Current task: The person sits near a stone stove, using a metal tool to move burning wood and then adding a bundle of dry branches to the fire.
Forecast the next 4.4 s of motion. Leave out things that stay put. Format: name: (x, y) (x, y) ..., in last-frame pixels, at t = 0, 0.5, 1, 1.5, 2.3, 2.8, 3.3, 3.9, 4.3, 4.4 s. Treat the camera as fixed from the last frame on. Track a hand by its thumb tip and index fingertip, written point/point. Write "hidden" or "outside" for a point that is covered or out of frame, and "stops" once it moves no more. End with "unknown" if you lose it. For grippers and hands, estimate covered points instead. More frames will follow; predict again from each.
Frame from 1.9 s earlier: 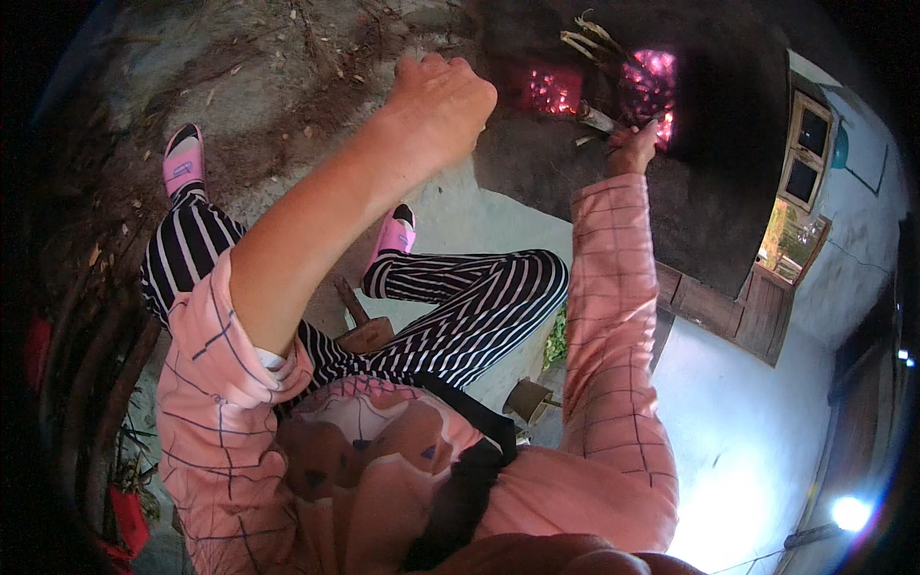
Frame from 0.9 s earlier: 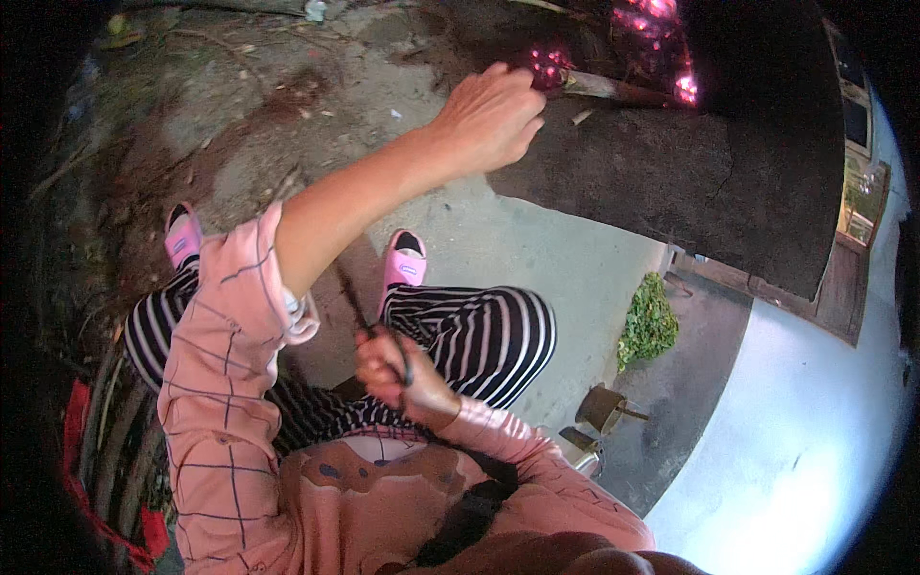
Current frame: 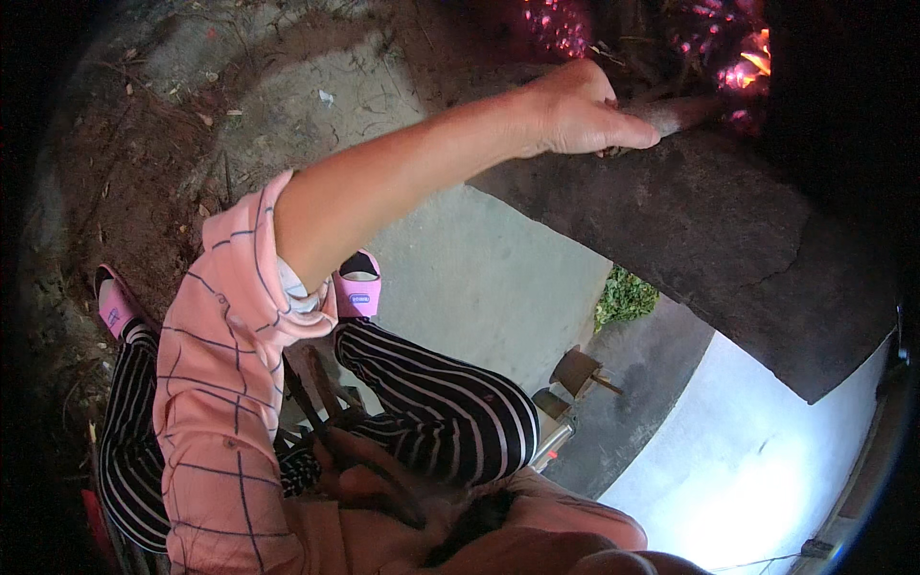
long metal fire tongs: (292, 381) (238, 261) (236, 250) (235, 228) (285, 389) (270, 382) (223, 75) (248, 135) (482, 408) (530, 420)
thick firewood log with pale end: (678, 114) (698, 110) (694, 110) (687, 115) (652, 124) stops
crumpled white paper scrap: outside outside outside outside outside outside outside (173, 7) (68, 239) (73, 328)
left hand: (654, 145)/(610, 150) (667, 165)/(628, 182) (676, 169)/(630, 177) (658, 149)/(613, 171) (360, 237)/(309, 271) (283, 357)/(254, 354) (237, 351)/(211, 325) (207, 332)/(186, 295) stops
right hand: (315, 435)/(298, 451) (314, 436)/(296, 450) (313, 441)/(295, 451) (316, 443)/(298, 449) (324, 432)/(313, 432) (314, 424)/(320, 426) (279, 183)/(296, 167) (309, 236)/(304, 221) (495, 501)/(488, 461) (517, 513)/(512, 470)

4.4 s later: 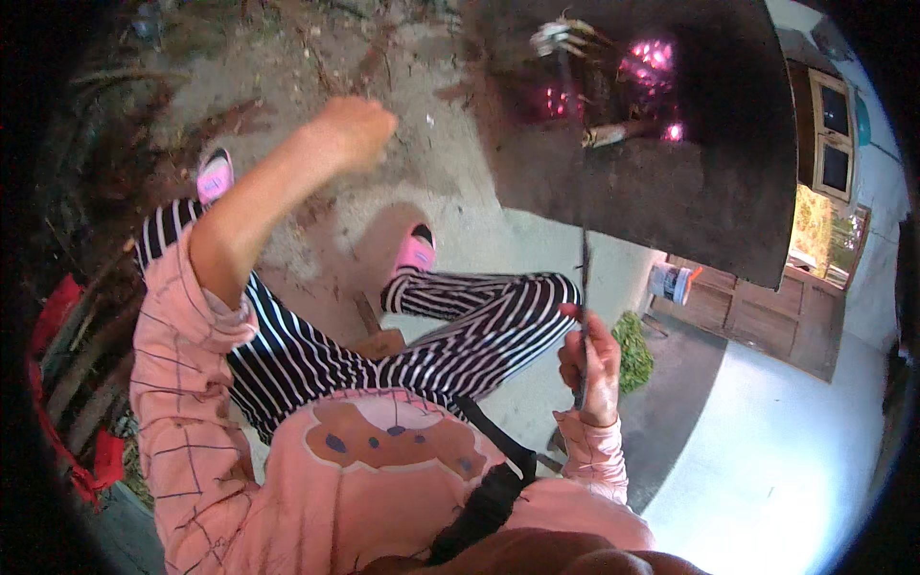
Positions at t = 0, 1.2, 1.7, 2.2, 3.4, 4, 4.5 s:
long metal fire tongs: (582, 208) (658, 128) (656, 125) (653, 113) (642, 111) (645, 106) (638, 117)
left hand: (374, 159)/(374, 134) (387, 150)/(384, 127) (389, 151)/(386, 128) (390, 152)/(391, 127) (398, 157)/(401, 134) stops
right hand: (581, 331)/(568, 310) (657, 157)/(643, 153) (652, 147)/(637, 144) (644, 136)/(630, 132) (629, 127)/(616, 124) (628, 124)/(633, 143) (632, 131)/(634, 147)

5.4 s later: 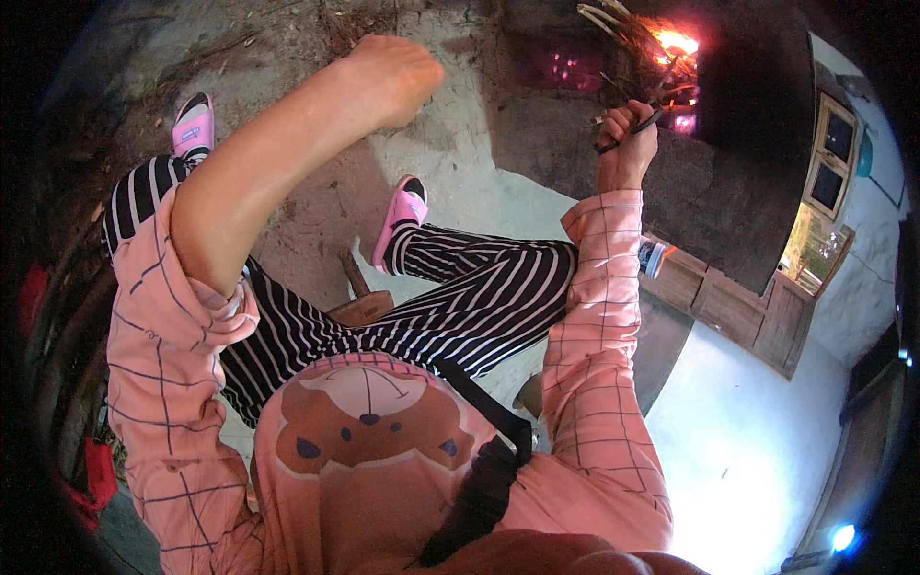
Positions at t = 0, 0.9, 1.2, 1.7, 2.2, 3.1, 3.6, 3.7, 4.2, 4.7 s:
long metal fire tongs: (658, 95) (665, 97) (666, 95) (668, 116) (662, 120) (659, 117) (585, 172) (556, 158) (329, 170) (274, 100)
left hand: (405, 111)/(409, 88) (401, 117)/(409, 92) (404, 115)/(411, 90) (406, 113)/(411, 90) (408, 112)/(415, 89) (407, 111)/(410, 89) (392, 95)/(388, 97) (389, 78)/(383, 83) (433, 35)/(431, 30) (425, 19)/outside
right hand: (640, 99)/(635, 108) (641, 100)/(641, 110) (643, 101)/(644, 115) (651, 126)/(649, 144) (652, 118)/(635, 114) (653, 116)/(636, 113) (536, 223)/(524, 218) (496, 248)/(495, 243) (375, 263)/(372, 256) (351, 206)/(354, 194)

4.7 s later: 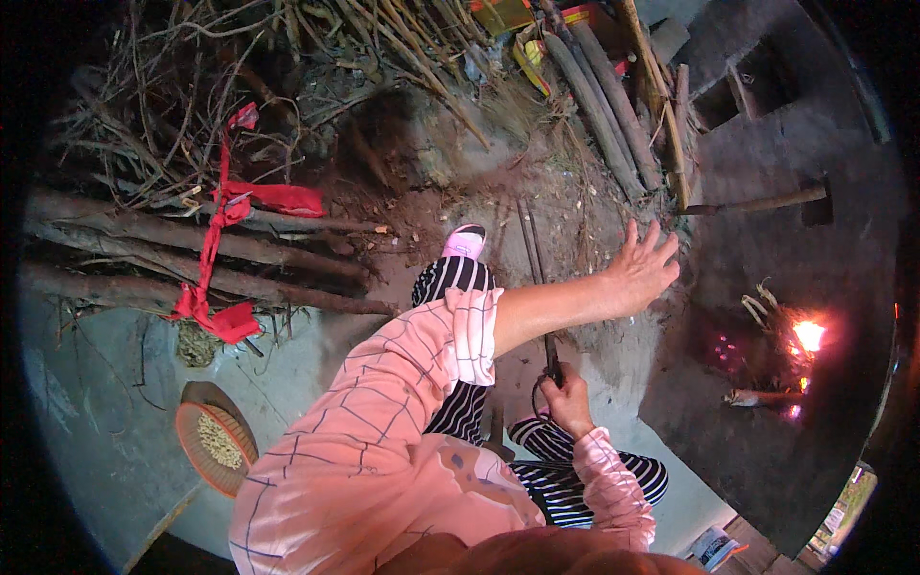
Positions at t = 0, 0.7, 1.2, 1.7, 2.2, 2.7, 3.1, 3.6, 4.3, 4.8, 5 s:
long metal fire tongs: (539, 280) (559, 345) (570, 348) (546, 292) (502, 250) (491, 242) (474, 217) (480, 231) (488, 260) (528, 263) (577, 309)
small clump of dry leaves and twigs: hidden hidden hidden (444, 188) (444, 188) (444, 188) (444, 188) (411, 170) (424, 191) (469, 187) (559, 215)
left hand: (651, 288)/(669, 266) (634, 314)/(643, 287) (634, 318)/(638, 292) (639, 325)/(643, 302) (643, 303)/(647, 283) (639, 306)/(640, 284) (639, 303)/(643, 282) (639, 305)/(642, 282) (634, 308)/(637, 284) (640, 301)/(643, 283) (642, 307)/(644, 292)
right hand: (544, 381)/(548, 375) (579, 389)/(565, 399) (592, 381)/(572, 388) (564, 396)/(565, 387) (545, 295)/(548, 275) (519, 298)/(532, 278) (505, 271)/(519, 256) (518, 303)/(522, 292) (520, 310)/(518, 291) (555, 371)/(556, 356) (567, 406)/(566, 396)

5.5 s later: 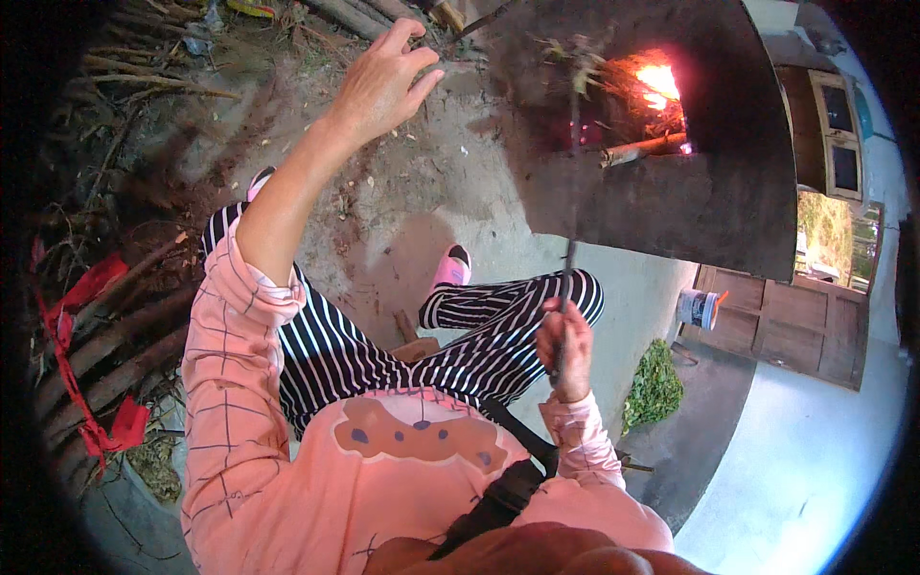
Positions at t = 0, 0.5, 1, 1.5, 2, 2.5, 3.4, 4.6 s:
long metal fire tongs: (572, 223) (642, 181) (654, 131) (649, 159) (656, 138) (656, 183) (470, 163) (385, 120)
small clump of dry leaves and twigs: (578, 65) (681, 98) hidden hidden hidden hidden hidden hidden
left hand: (437, 75)/(431, 60) (433, 80)/(426, 68) (424, 87)/(415, 76) (423, 101)/(412, 92) (417, 112)/(407, 99) (419, 124)/(410, 112) (374, 239)/(382, 220) (385, 247)/(383, 243)
right hand: (563, 317)/(548, 307) (626, 227)/(619, 224) (634, 141)/(632, 158) (628, 193)/(627, 207) (634, 148)/(635, 163) (639, 220)/(630, 232) (476, 209)/(487, 213) (392, 156)/(408, 159)

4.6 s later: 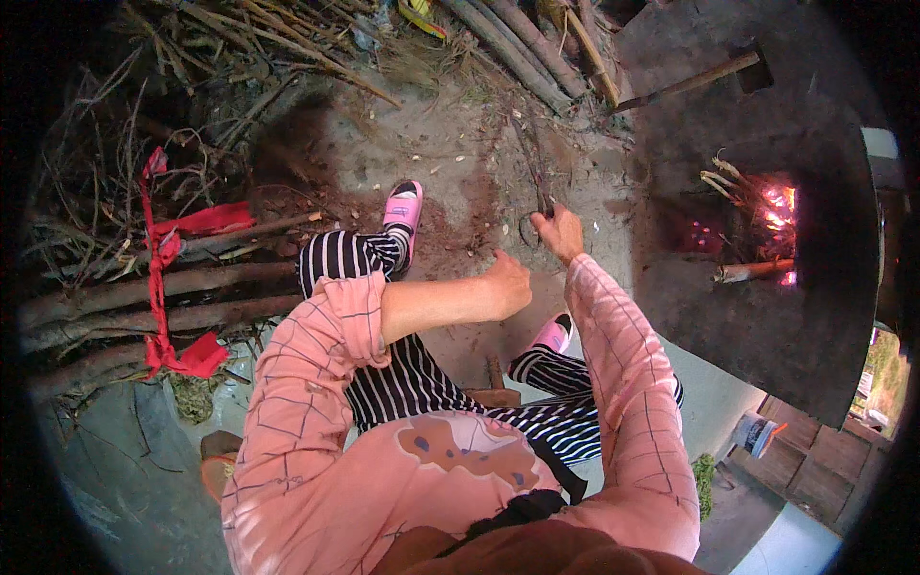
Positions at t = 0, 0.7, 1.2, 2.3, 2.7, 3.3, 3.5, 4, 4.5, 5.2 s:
long metal fire tongs: (538, 180) (557, 265) (601, 271) (576, 339) (545, 318) (555, 335) (553, 328) (639, 330) (767, 363) (775, 284)
bundle of dry twigs and straw: (515, 158) (542, 187) (523, 304) (523, 304) (523, 304) (521, 308) (520, 297) (689, 307) (805, 342) hidden
left hand: (508, 299)/(507, 294) (516, 254)/(517, 233) (559, 173)/(562, 138) (482, 116)/(484, 119) (463, 115)/(465, 123) (484, 115)/(484, 122) (496, 123)/(497, 122) (508, 132)/(509, 138) (514, 135)/(516, 140) (514, 141)/(511, 144)
right hand: (536, 216)/(548, 222) (573, 313)/(578, 283) (615, 319)/(622, 297) (606, 407)/(624, 391) (578, 370)/(595, 347) (587, 397)/(594, 392) (582, 401)/(585, 399) (636, 429)/(639, 421) (751, 433)/(748, 435) (753, 310)/(751, 325)

